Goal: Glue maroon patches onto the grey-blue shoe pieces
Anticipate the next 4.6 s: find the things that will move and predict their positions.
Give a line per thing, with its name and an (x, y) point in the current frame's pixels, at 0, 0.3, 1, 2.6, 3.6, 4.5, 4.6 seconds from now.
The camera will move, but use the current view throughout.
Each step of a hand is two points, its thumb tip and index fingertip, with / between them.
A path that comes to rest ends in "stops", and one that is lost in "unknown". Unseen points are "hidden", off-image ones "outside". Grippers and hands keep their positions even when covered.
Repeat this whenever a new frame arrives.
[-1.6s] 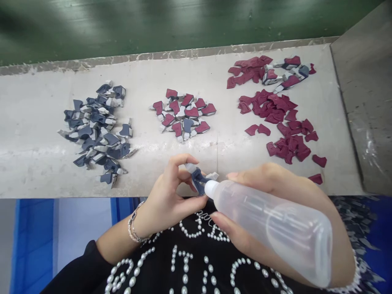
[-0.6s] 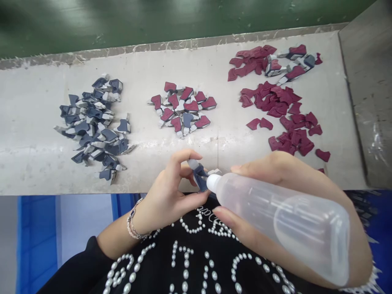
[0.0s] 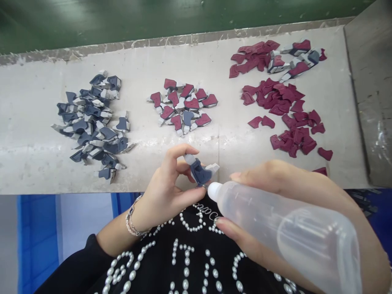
translucent plastic glue bottle: (288, 233) (287, 231) (289, 239) (305, 164) (225, 132) stops
grey-blue shoe piece: (201, 171) (201, 172) (200, 172) (189, 176) (197, 165) (196, 164) (195, 162)
maroon patch: (255, 123) (255, 123) (255, 123) (255, 123) (261, 117) (237, 155) (235, 157)
left hand: (205, 190)/(196, 154) (206, 189)/(197, 155) (206, 188)/(195, 156) (208, 200)/(188, 168) (202, 173)/(195, 161) (204, 175)/(193, 163) (202, 173)/(191, 160)
right hand: (216, 209)/(252, 210) (214, 209)/(254, 210) (209, 198)/(226, 204) (260, 179)/(261, 134) (254, 119)/(259, 121) (243, 157)/(234, 158) (239, 159)/(231, 162)

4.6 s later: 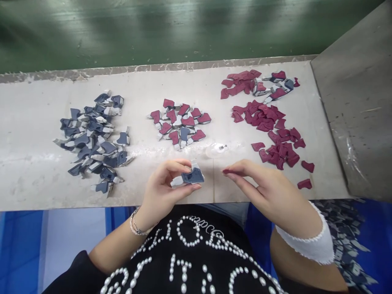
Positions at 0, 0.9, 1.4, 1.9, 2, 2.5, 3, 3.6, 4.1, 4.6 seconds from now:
grey-blue shoe piece: (191, 176) (195, 179) (193, 183) (193, 187) (193, 186) (196, 187) (194, 188) (201, 189) (198, 202) (196, 194)
maroon patch: (227, 171) (201, 181) (198, 185) (196, 190) (196, 189) (195, 197) (192, 195) hidden hidden (195, 202)
left hand: (198, 186)/(188, 175) (200, 190)/(192, 177) (197, 197)/(193, 182) (200, 204)/(195, 184) (200, 202)/(196, 185) (198, 203)/(199, 192) (197, 206)/(184, 183) (192, 199)/(193, 192) (195, 204)/(196, 198) (198, 213)/(192, 180)
right hand: (230, 174)/(224, 175) (207, 180)/(210, 171) (200, 187)/(203, 178) (198, 192)/(206, 187) (197, 191)/(205, 188) (197, 184)/(208, 194) (199, 196)/(189, 187) (198, 194)/(205, 203) (200, 205)/(210, 214) (192, 212)/(191, 190)

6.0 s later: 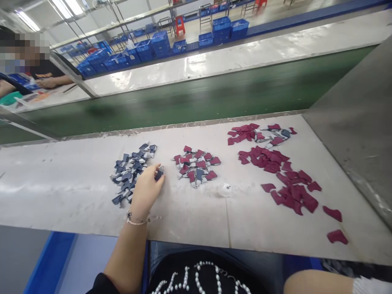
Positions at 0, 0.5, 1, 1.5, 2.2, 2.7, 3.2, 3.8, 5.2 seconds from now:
translucent plastic glue bottle: (224, 190) (224, 190) (224, 190) (240, 207) (252, 202) (256, 238) (252, 245) (252, 243) hidden
grey-blue shoe piece: (159, 173) (175, 180) (182, 189) (198, 202) (213, 217) (209, 219) (208, 221) (209, 220) (213, 220)
left hand: (164, 174)/(162, 164) (178, 182)/(178, 174) (179, 187)/(183, 176) (208, 215)/(197, 196) (224, 236)/(212, 210) (220, 238)/(209, 209) (221, 239)/(210, 210) (222, 241)/(211, 211) (220, 237)/(214, 211)

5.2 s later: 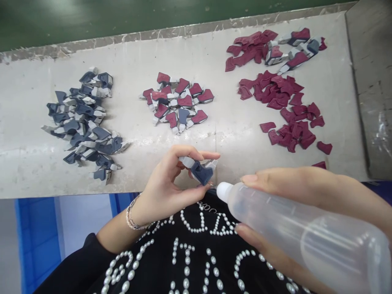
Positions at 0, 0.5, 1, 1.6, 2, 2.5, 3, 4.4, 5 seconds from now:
translucent plastic glue bottle: hidden (309, 222) (350, 163) (227, 130) (222, 131) stops
grey-blue shoe piece: (201, 171) (201, 170) (189, 167) (189, 158) (189, 158) (188, 158) (198, 158) (198, 165) (202, 169)
maroon patch: (268, 127) (268, 127) (268, 127) (268, 127) (273, 121) (236, 161) (200, 172) (200, 170) (201, 175)
left hand: (209, 187)/(203, 162) (210, 185)/(203, 161) (204, 183)/(188, 156) (200, 165)/(187, 156) (197, 165)/(188, 156) (196, 165)/(181, 158) (205, 168)/(195, 158) (200, 180)/(196, 169) (200, 187)/(199, 179)

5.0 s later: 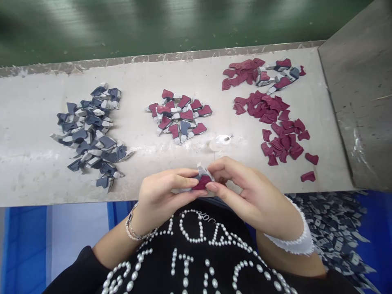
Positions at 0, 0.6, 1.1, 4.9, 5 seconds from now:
grey-blue shoe piece: (203, 177) (202, 182) (205, 189) hidden hidden
maroon patch: (202, 183) (201, 190) (203, 199) hidden hidden
left hand: (200, 194)/(200, 186) (200, 198)/(202, 191) (202, 205)/(207, 199) (96, 163)/(90, 148) (106, 163)/(102, 145)
right hand: (208, 181)/(206, 180) (207, 185)/(205, 190) (211, 193)/(215, 202) (226, 160)/(227, 143) (214, 156)/(215, 134)

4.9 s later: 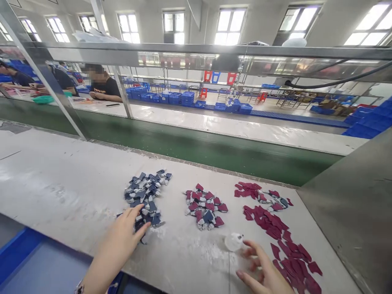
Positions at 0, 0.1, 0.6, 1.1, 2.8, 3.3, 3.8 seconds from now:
translucent plastic glue bottle: (233, 243) (233, 242) (240, 250) (280, 278) hidden outside outside
grey-blue shoe piece: hidden hidden (148, 215) (215, 254) (225, 279) (224, 277) (224, 276)
left hand: (145, 218)/(145, 205) (144, 222)/(149, 205) (146, 222)/(151, 219) (221, 271)/(219, 246) outside/(243, 269) stops
right hand: (242, 263)/(242, 244) (231, 253)/(232, 231) (241, 247)/(233, 236) (273, 291)/(258, 262) unknown

